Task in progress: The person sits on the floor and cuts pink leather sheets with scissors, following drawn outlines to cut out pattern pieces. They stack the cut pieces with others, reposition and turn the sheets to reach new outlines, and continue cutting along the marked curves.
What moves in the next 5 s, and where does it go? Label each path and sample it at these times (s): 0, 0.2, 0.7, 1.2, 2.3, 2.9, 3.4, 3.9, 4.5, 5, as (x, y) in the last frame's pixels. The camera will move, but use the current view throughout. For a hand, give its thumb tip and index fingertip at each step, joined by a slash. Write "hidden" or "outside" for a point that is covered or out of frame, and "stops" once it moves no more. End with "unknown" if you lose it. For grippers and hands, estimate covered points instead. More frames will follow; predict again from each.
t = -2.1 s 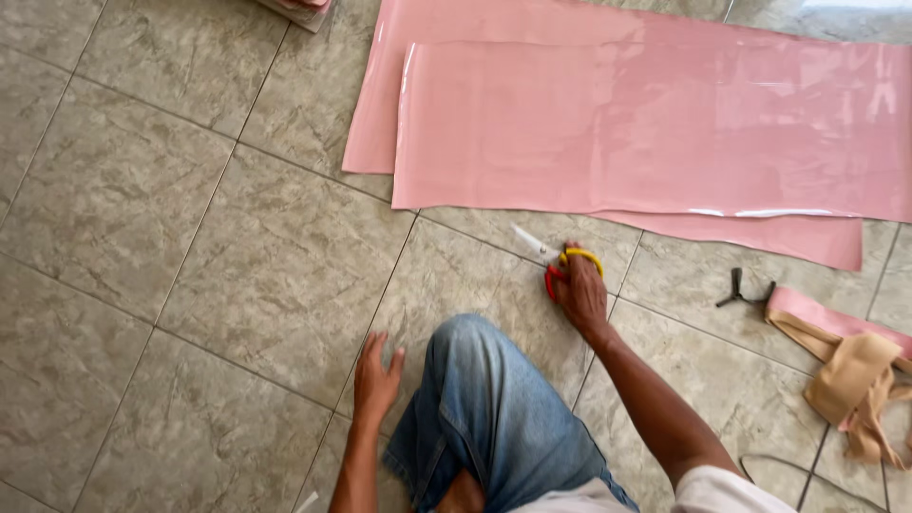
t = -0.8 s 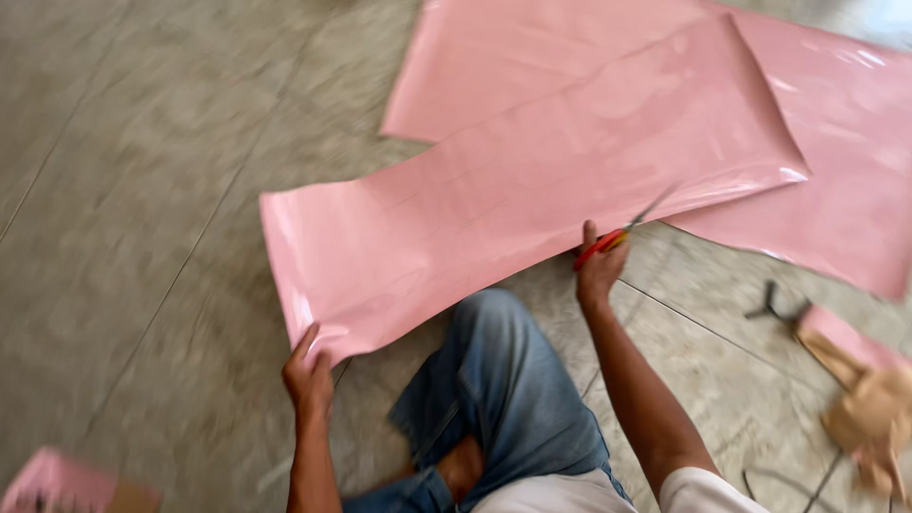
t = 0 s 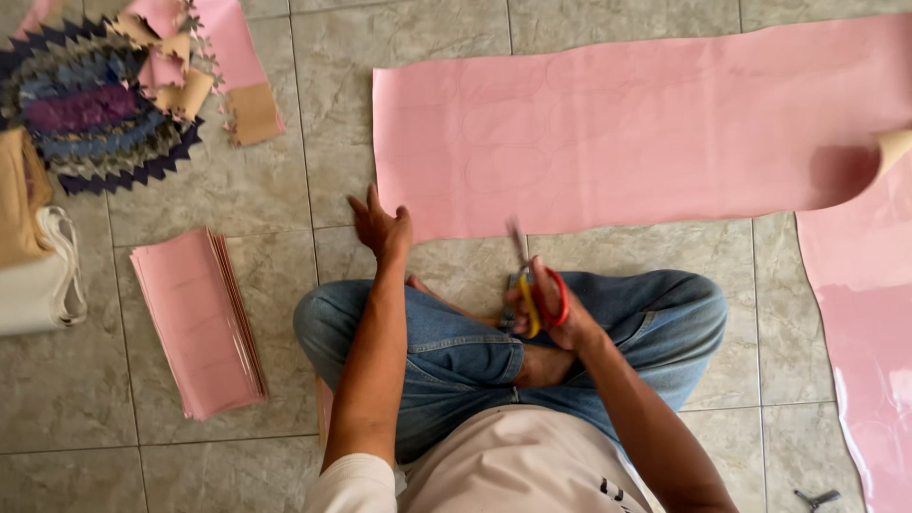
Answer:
scissors with red and yellow handles: (529, 276) (515, 288) (494, 280) (474, 268) (469, 236) (465, 213) (461, 190) (451, 167) (444, 146) (442, 139)
long pink leather sheet with drawn outlines: (641, 131) (634, 131) (623, 130) (598, 147) (586, 150) (585, 146) (585, 148) (581, 135) (577, 132) (573, 128)
left hand: (397, 201)/(367, 175) (432, 215)/(423, 197) (456, 221)/(449, 206) (458, 231)/(453, 216) (452, 242)/(440, 221) (449, 244)/(436, 226) (448, 249)/(435, 231) (443, 247)/(429, 228) stops
right hand: (541, 261)/(513, 297) (521, 263)/(495, 308) (496, 266)/(480, 307) (472, 256)/(464, 300) (464, 224)/(455, 267) (459, 206)/(468, 253) (455, 182)/(461, 231) (441, 158)/(454, 212) (435, 138)/(448, 194) (430, 131)/(454, 180)

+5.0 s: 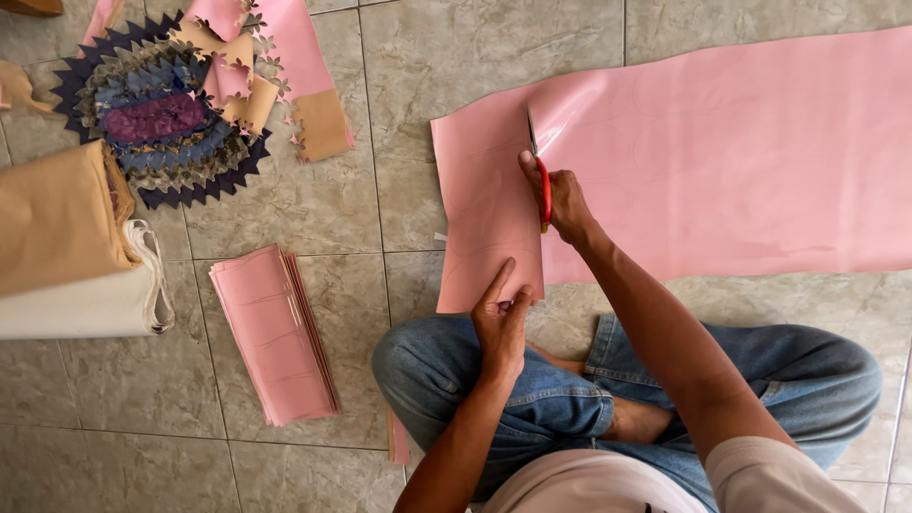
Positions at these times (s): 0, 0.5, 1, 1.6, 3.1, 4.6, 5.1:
scissors with red and yellow handles: (539, 162) (536, 140) (607, 254) (620, 223) (636, 308) (589, 296) (580, 265)
long pink leather sheet with drawn outlines: (712, 162) (729, 164) (675, 178) (675, 178) (747, 125) (723, 151) (722, 156)
pink leather strip: (489, 202) (490, 205) (423, 262) (252, 306) (269, 331) stops
left hand: (530, 288)/(513, 261) (530, 296)/(511, 267) (426, 286)/(403, 251) (266, 355)/(247, 349) (534, 252)/(503, 215) (560, 257)/(553, 238) (556, 270)/(549, 249)
right hand: (526, 155)/(548, 208) (525, 135)/(543, 189) (596, 270)/(611, 253) (598, 242)/(629, 228) (629, 304)/(614, 324) (585, 289)/(572, 326) (579, 260)/(565, 302)

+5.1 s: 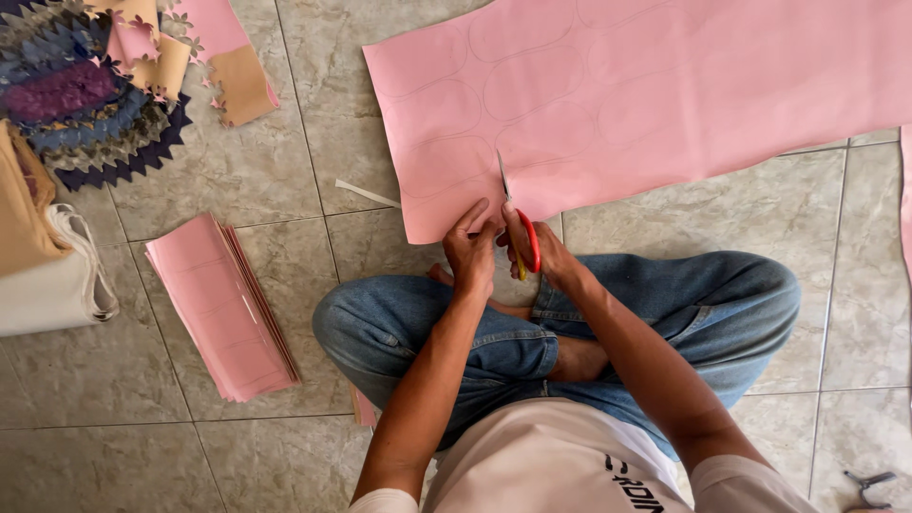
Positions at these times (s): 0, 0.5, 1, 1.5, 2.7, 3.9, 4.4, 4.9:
scissors with red and yellow handles: (513, 211) (505, 198) (494, 176) (474, 133) (445, 81) (556, 167) (557, 177) (553, 217)
long pink leather sheet with drawn outlines: (641, 91) (633, 94) (621, 100) (630, 84) (642, 64) (633, 48) stops
pink leather strip: hidden hidden hidden (426, 157) (422, 160) (203, 271) (223, 297) (207, 306)
left hand: (494, 219)/(488, 200) (487, 225)/(481, 206) (482, 235)/(474, 216) (479, 241)/(470, 222) (473, 240)/(462, 219) (225, 334)/(201, 340) (235, 356)/(203, 386) (396, 252)/(379, 226)
right hand: (510, 205)/(504, 250) (500, 192)/(512, 245) (486, 171)/(501, 224) (462, 129)/(484, 188) (431, 77)/(466, 129) (539, 190)/(565, 167) (548, 194)/(561, 169) (537, 226)/(538, 241)

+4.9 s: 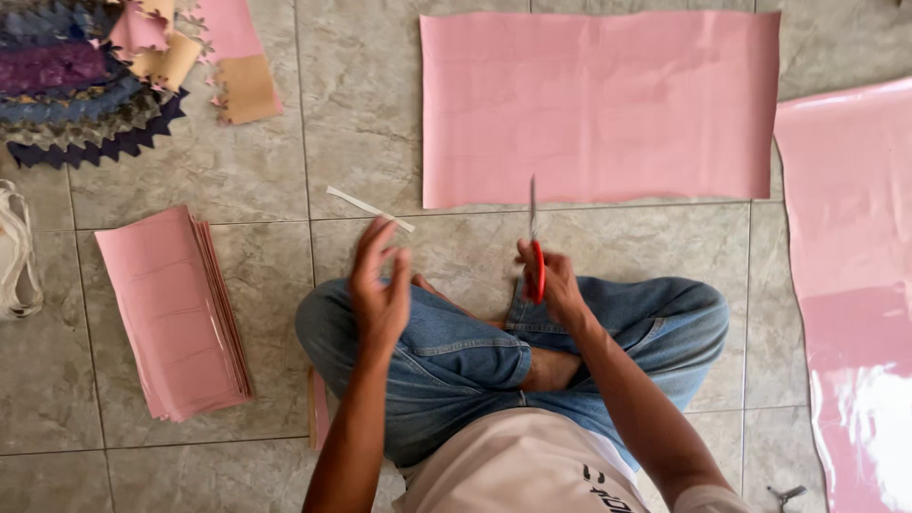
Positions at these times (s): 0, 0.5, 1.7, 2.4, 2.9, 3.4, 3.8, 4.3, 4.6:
scissors with red and yellow handles: (534, 242) (533, 250) (518, 241) (509, 198) (502, 182) (489, 161) (481, 139) (475, 125) (470, 109)
long pink leather sheet with drawn outlines: (598, 108) (601, 119) (595, 144) (590, 146) (588, 143) (597, 137) (601, 122) stops
left hand: (402, 252)/(389, 226) (497, 191)/(483, 174) (496, 229)/(487, 212) (488, 233)/(478, 215) (482, 237)/(472, 219) (478, 240)/(468, 222) stops
right hand: (521, 248)/(518, 264) (533, 240)/(516, 275) (518, 233)/(505, 276) (506, 190)/(511, 245) (498, 177)/(503, 228) (482, 153)/(493, 203) (472, 134)/(490, 188) (463, 116)/(489, 167) (460, 101)/(480, 155)

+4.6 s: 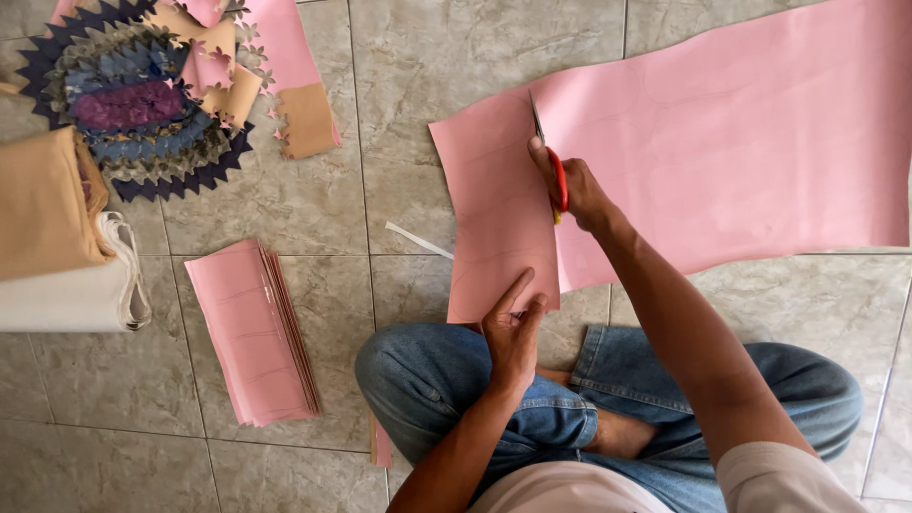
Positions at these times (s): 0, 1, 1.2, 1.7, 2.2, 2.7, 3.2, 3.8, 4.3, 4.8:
scissors with red and yellow handles: (546, 150) (602, 217) (601, 220) (639, 219) (601, 328) (608, 306) (610, 310) (606, 288) (600, 263) (590, 232)
long pink leather sheet with drawn outlines: (727, 154) (668, 149) (668, 149) (668, 149) (668, 149) (666, 174) (660, 193) (654, 207) (647, 206) (644, 202)
pink leather strip: (499, 207) (181, 290) (236, 296) (254, 327) (242, 334) stops
left hand: (545, 297)/(533, 271) (218, 359)/(196, 353) (262, 359)/(244, 351) (248, 400)/(220, 409) (522, 298)/(511, 258) (582, 242)/(575, 219) (578, 259)/(572, 237) (576, 278)/(568, 255) (569, 291)/(560, 266) (561, 300)/(552, 273)
right hand: (535, 143)/(556, 201) (590, 239)/(612, 224) (590, 238)/(609, 225) (611, 232)/(639, 229) (608, 313)/(578, 338) (611, 303)/(586, 327) (608, 304)/(591, 339) (605, 282)/(584, 322) (596, 257)/(592, 311) (585, 226)/(584, 281)

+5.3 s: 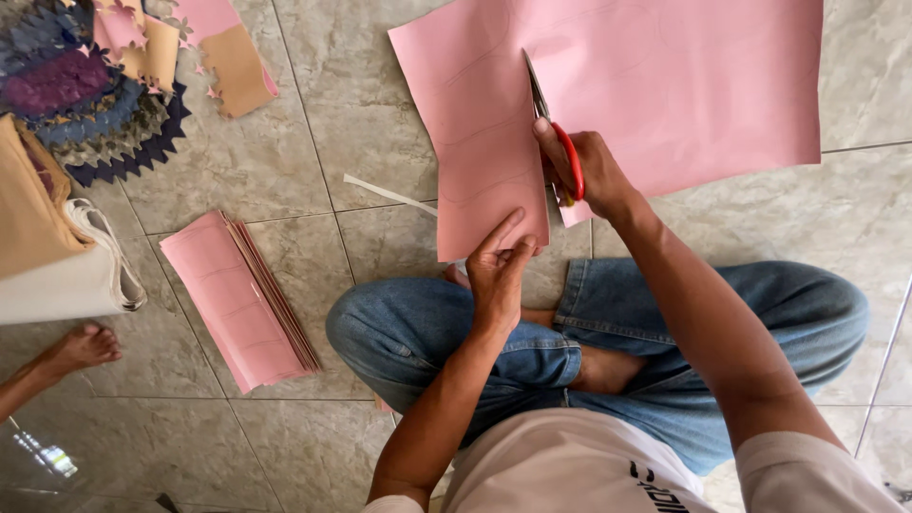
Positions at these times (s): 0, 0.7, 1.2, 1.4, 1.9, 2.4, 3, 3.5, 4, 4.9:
scissors with red and yellow handles: (549, 123) (530, 86) (512, 60) (574, 136) (613, 158) (611, 160) (620, 218) (630, 229) (598, 247) (598, 241)
long pink leather sheet with drawn outlines: (648, 83) (660, 57) (630, 50) (630, 50) (630, 50) (630, 50) (630, 50) (610, 62) (586, 106) (585, 129)
pink leather strip: (480, 125) (469, 124) (455, 150) (438, 219) (106, 302) (218, 295) (231, 306) stops
left hand: (534, 240)/(523, 211) (527, 241)/(516, 213) (513, 261)/(490, 227) (452, 273)/(436, 237) (155, 330)/(125, 318) (259, 336)/(244, 330) (327, 316)/(302, 300) (605, 165)/(587, 137) (571, 189)/(558, 164) (566, 216)/(555, 189)
right hand: (539, 112)/(552, 176) (515, 83)/(544, 143) (507, 59)/(532, 116) (555, 155)/(590, 161) (601, 181)/(620, 165) (596, 180)/(616, 158) (598, 223)/(603, 237) (630, 231)/(605, 262) (598, 247)/(579, 276) (593, 238)/(581, 281)

